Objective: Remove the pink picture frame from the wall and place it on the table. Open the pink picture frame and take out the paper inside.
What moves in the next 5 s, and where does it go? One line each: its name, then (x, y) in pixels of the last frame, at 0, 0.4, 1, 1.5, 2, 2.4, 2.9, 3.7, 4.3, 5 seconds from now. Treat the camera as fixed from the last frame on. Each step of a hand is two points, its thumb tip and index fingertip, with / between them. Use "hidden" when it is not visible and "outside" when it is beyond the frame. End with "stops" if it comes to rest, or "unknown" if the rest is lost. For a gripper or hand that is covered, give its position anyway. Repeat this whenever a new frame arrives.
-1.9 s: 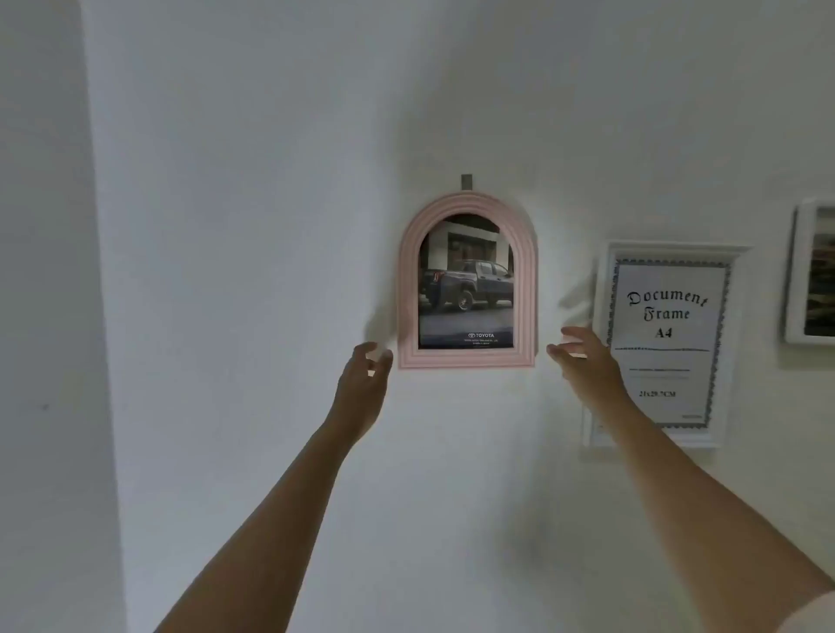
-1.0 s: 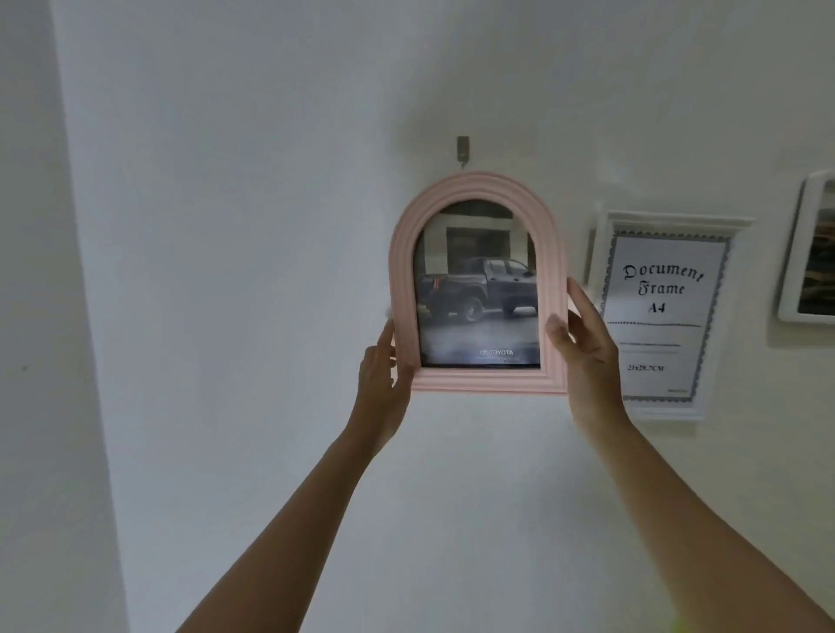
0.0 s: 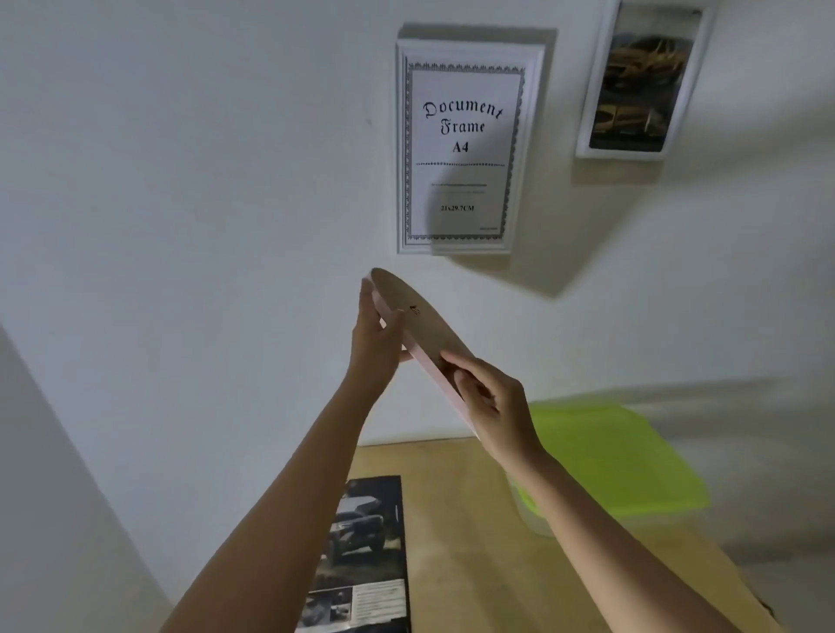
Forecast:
pink arched picture frame: (425, 359) (424, 477) (477, 632) (477, 601) (479, 602) (479, 599) (477, 595) (474, 596) (474, 597) (462, 613)
brown arched backing board: (428, 337) (437, 466) (477, 631) (477, 600) (479, 603) (479, 600) (480, 605) (483, 597) (486, 590) outside
left hand: (398, 311)/(384, 280) (372, 416)/(361, 382) (422, 586)/(402, 564) (436, 573)/(411, 546) (443, 584)/(417, 551) outside/(413, 606) outside/(415, 618) outside/(414, 621) outside/(413, 619) outside/(407, 630)
right hand: (460, 371)/(444, 350) (474, 438)/(471, 419) (524, 609)/(528, 580) (526, 593)/(531, 561) (527, 604)/(536, 575) (471, 536)/(470, 515) (461, 535)/(461, 515) (462, 530)/(459, 507) (485, 519)/(486, 493) outside/(614, 615)

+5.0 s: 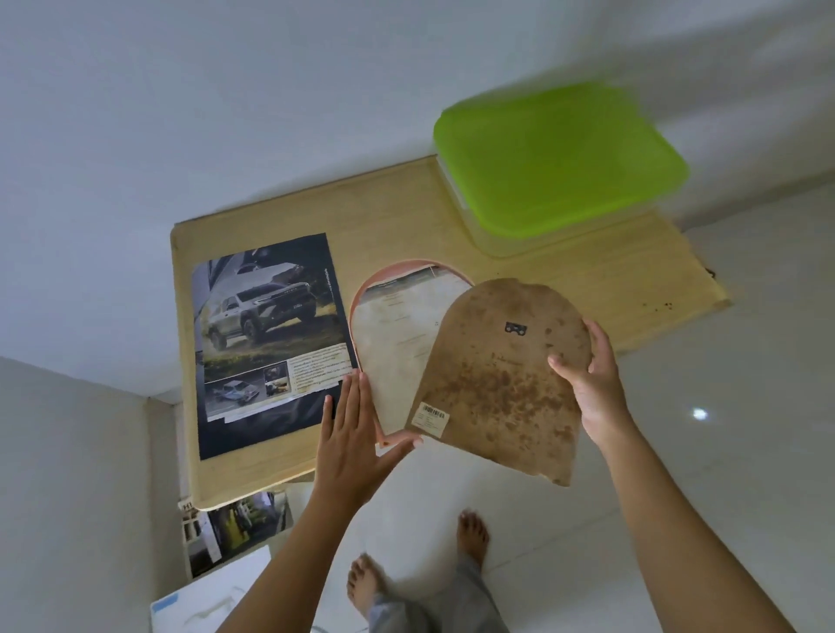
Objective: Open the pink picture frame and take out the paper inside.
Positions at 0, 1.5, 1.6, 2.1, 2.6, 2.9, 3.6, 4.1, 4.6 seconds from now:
brown arched backing board: (504, 380) (585, 324) (586, 323) (568, 331) stops
old truck picture with stained white back: (407, 346) (407, 346) (407, 346) (407, 346) (420, 355) (422, 353) (419, 356) (439, 362) (432, 361)
left hand: (417, 434)/(364, 375) (436, 425)/(364, 373) (436, 425)/(365, 373) (427, 434)/(357, 377) (423, 431)/(356, 379) (421, 433)/(354, 379) (422, 432)/(359, 379) (418, 437)/(358, 379) (411, 440)/(352, 378)
right hand: (546, 355)/(579, 314) (537, 336)/(539, 298) (539, 340)/(539, 300) (524, 359)/(516, 314) (452, 370)/(470, 329) (441, 373)/(469, 330) (443, 368)/(462, 332) (471, 365)/(487, 335) (472, 368)/(483, 324)

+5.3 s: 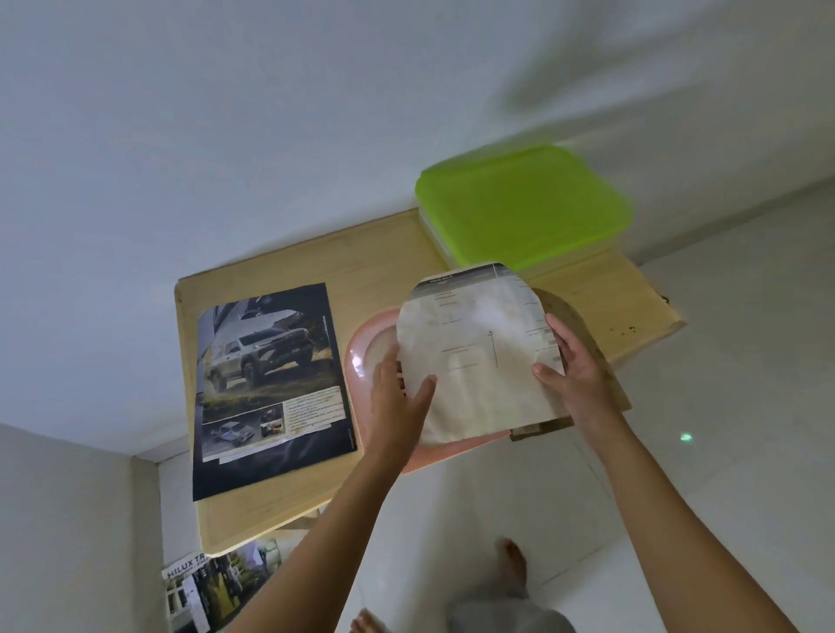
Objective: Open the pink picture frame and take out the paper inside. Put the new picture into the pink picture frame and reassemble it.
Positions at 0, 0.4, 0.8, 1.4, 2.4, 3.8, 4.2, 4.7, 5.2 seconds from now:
old truck picture with stained white back: (479, 355) (602, 337) (625, 320) (614, 318) hidden hidden (628, 312) stops
new arched car picture with printed text: (266, 378) (266, 378) (266, 378) (266, 378) (277, 377) (272, 373) (266, 339) (328, 328) (403, 348)
left hand: (436, 373)/(402, 340) (576, 345)/(559, 312) (611, 324)/(587, 298) (584, 315)/(569, 304) (249, 427)/(206, 397) (254, 428)/(216, 402) (297, 350)/(251, 306) (298, 325)/(257, 282) (366, 358)/(348, 325)
right hand: (533, 371)/(541, 318) (658, 334)/(655, 299) (675, 310)/(670, 280) (666, 301)/(660, 283) (301, 339)/(304, 306) (305, 339)/(306, 312) (281, 306)/(281, 276) (339, 313)/(337, 284) (424, 338)/(424, 300)

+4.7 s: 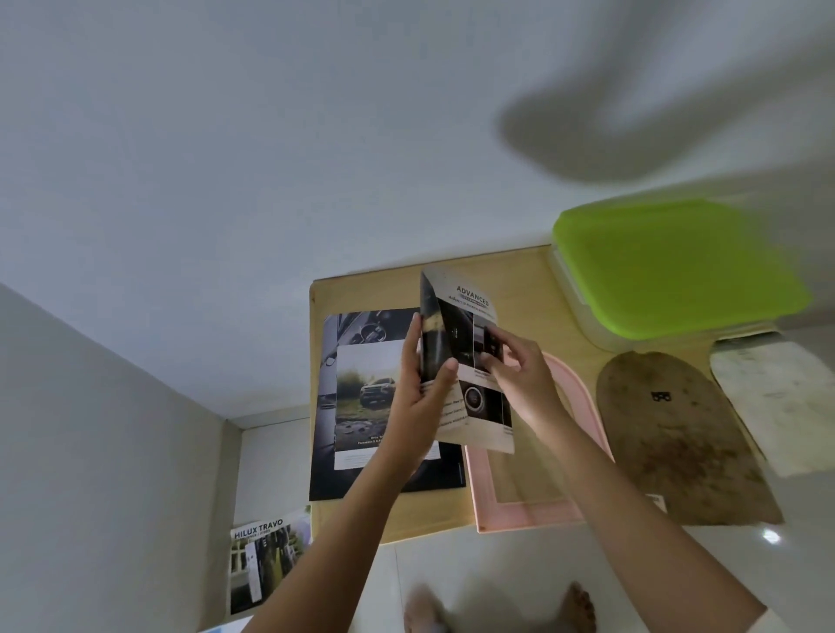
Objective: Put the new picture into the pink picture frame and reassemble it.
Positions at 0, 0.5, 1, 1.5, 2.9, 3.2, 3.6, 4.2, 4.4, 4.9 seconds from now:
brown arched backing board: (680, 441) (680, 441) (680, 441) (680, 441) (680, 441) (676, 439) (673, 438) (690, 439) (728, 447) (591, 456)
new arched car picture with printed text: (467, 365) (530, 397) (544, 427) (528, 429) (486, 438) stops
left hand: (453, 364)/(423, 314) (502, 405)/(484, 365) (514, 447)/(486, 402) (501, 450)/(464, 409) (655, 443)/(625, 407) (709, 470)/(658, 444) (707, 476)/(663, 435) (722, 481)/(682, 433) (718, 460)/(676, 410) (567, 449)/(509, 397)
right hand: (479, 353)/(480, 322) (555, 392)/(559, 351) (578, 427)/(586, 381) (555, 433)/(574, 385) (681, 405)/(698, 369) (695, 401)/(703, 363) (694, 395)/(701, 362) (740, 385)/(729, 366) (777, 393)/(768, 370) (632, 394)/(628, 374)

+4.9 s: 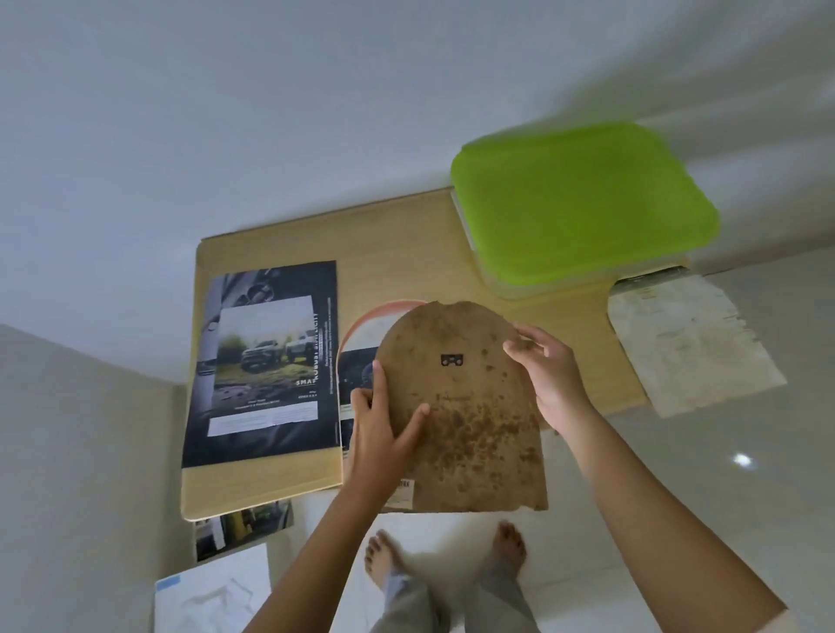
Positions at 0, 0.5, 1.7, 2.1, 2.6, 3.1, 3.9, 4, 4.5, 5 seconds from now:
brown arched backing board: (458, 410) (414, 402) (406, 393) (400, 395) (399, 388) (399, 389) (399, 389) (399, 388) (398, 390) (408, 393)
left hand: (428, 405)/(373, 355) (387, 399)/(341, 354) (377, 396)/(333, 364) (388, 443)/(339, 387) (389, 432)/(340, 382) (374, 439)/(336, 390) (380, 448)/(337, 393) (380, 448)/(336, 394) (380, 447)/(336, 390) (379, 447)/(343, 393)
right hand: (505, 344)/(508, 323) (460, 361)/(473, 329) (444, 370)/(457, 332) (427, 451)/(455, 372) (422, 439)/(454, 367) (424, 432)/(456, 365) (404, 437)/(424, 380) (403, 440)/(430, 380) (439, 420)/(474, 374) (475, 390)/(472, 369)

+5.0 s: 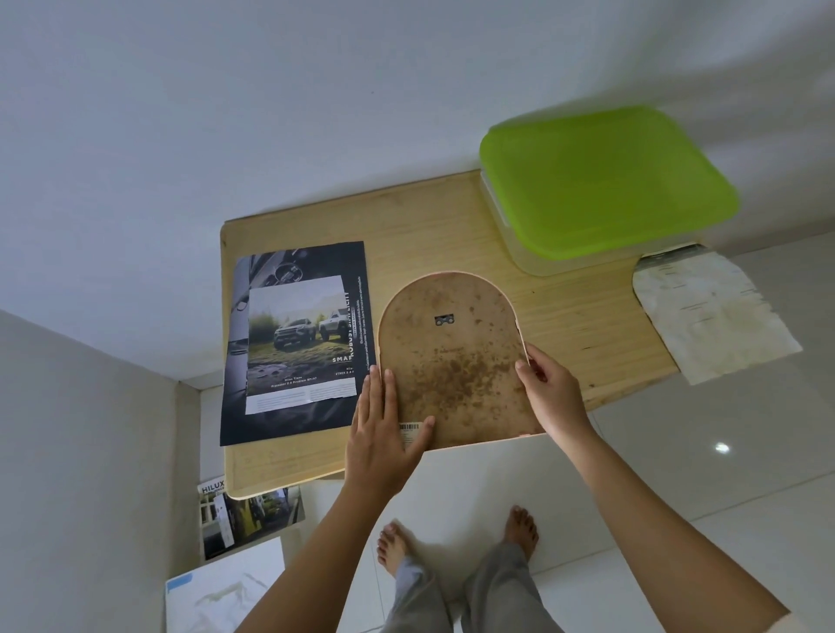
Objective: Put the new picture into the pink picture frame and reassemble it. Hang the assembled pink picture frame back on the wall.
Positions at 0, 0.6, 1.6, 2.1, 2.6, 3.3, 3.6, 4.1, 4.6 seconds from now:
pink arched picture frame: (457, 363) (438, 246) (195, 66) hidden hidden hidden hidden hidden hidden
brown arched backing board: (457, 363) (450, 284) hidden hidden hidden hidden hidden hidden hidden
left hand: (430, 417)/(386, 368) (457, 169)/(380, 115) outside unknown
right hand: (519, 360)/(513, 341) (477, 272)/(470, 218) (301, 20)/outside unknown

